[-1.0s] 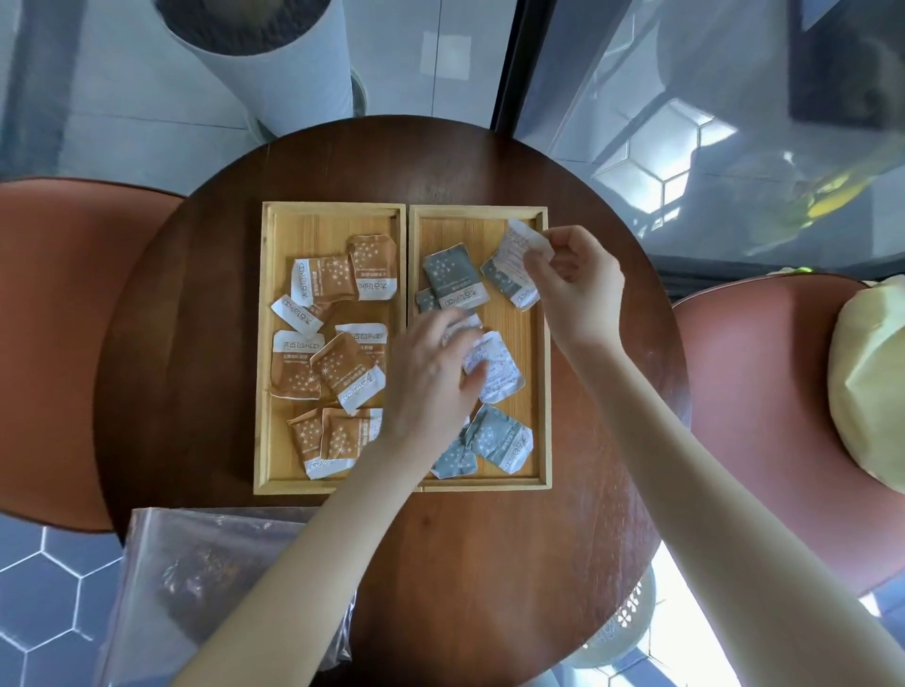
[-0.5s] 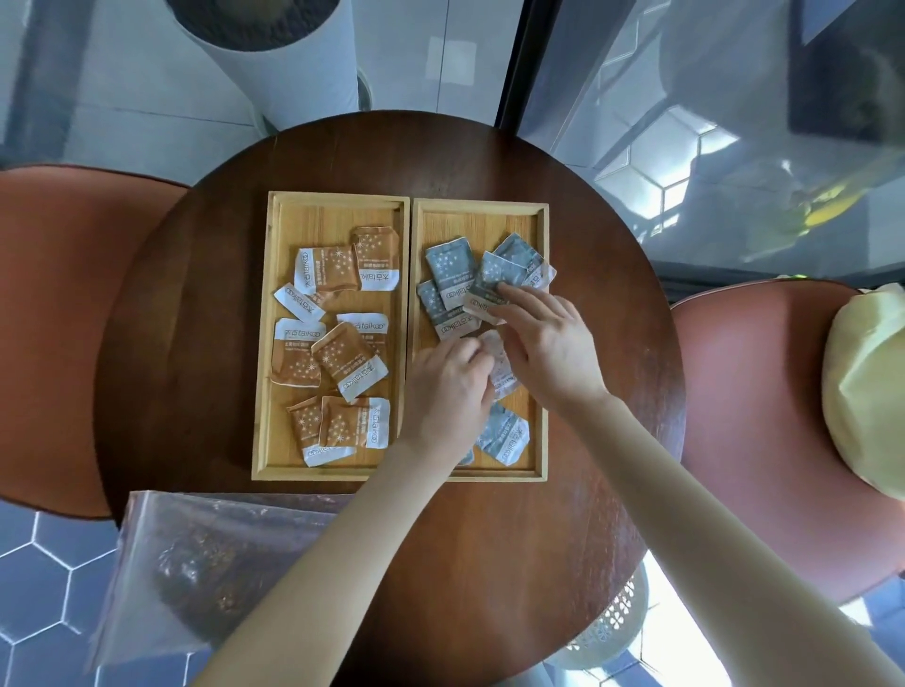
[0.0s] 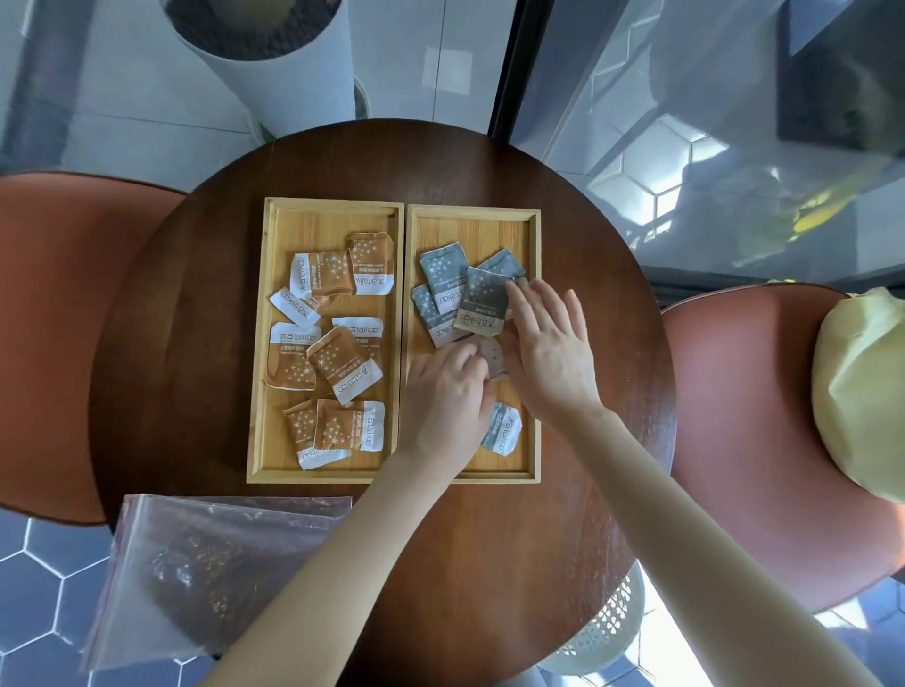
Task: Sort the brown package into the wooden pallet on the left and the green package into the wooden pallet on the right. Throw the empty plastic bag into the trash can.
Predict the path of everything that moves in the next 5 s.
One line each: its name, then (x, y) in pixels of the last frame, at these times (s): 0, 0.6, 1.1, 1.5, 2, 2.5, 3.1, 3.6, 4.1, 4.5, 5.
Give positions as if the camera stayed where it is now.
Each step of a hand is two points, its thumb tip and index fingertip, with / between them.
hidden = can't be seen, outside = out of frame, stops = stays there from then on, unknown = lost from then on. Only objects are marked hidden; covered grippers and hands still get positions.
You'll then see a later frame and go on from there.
green and white packet: (489, 357) (473, 367) stops
clear plastic zip bag: (212, 581) (212, 581) (212, 581) (212, 581) (227, 589) (247, 572) outside outside outside outside outside
left hand: (485, 392)/(481, 387) (440, 368)/(446, 341) (349, 408)/(329, 366) (323, 395)/(327, 359) (152, 534)/(121, 504) (143, 582)/(152, 617) outside/(7, 686) unknown
right hand: (509, 326)/(515, 287) (513, 353)/(503, 332) (384, 397)/(383, 353) (380, 432)/(380, 392) (324, 538)/(313, 523) (313, 614)/(331, 540) (237, 626)/(270, 491) outside outside outside/(424, 638) outside

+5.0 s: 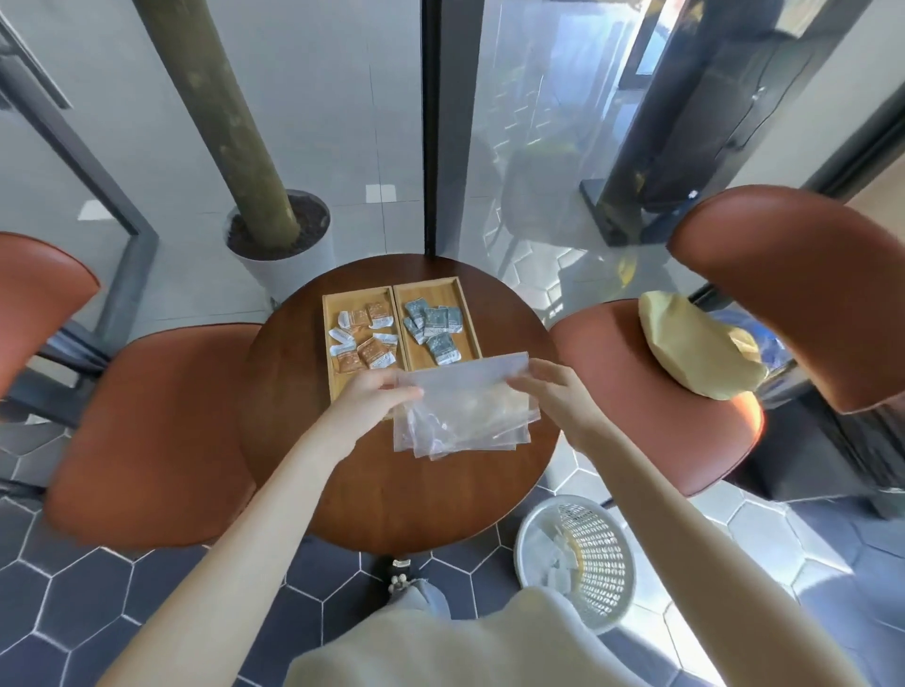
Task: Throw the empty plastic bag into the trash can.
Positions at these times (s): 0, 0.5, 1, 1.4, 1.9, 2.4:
clear plastic zip bag: (465, 405) (609, 481) (669, 556) (629, 550) (571, 561) (560, 556)
left hand: (424, 389)/(426, 394) (588, 509)/(576, 476) (639, 574)/(624, 542) (584, 510)/(567, 464) (545, 503)/(536, 465) (549, 505)/(537, 466)
right hand: (504, 377)/(503, 380) (660, 486)/(644, 487) (726, 594)/(722, 587) (664, 582)/(661, 570) (586, 575)/(586, 576) (592, 575)/(587, 569)

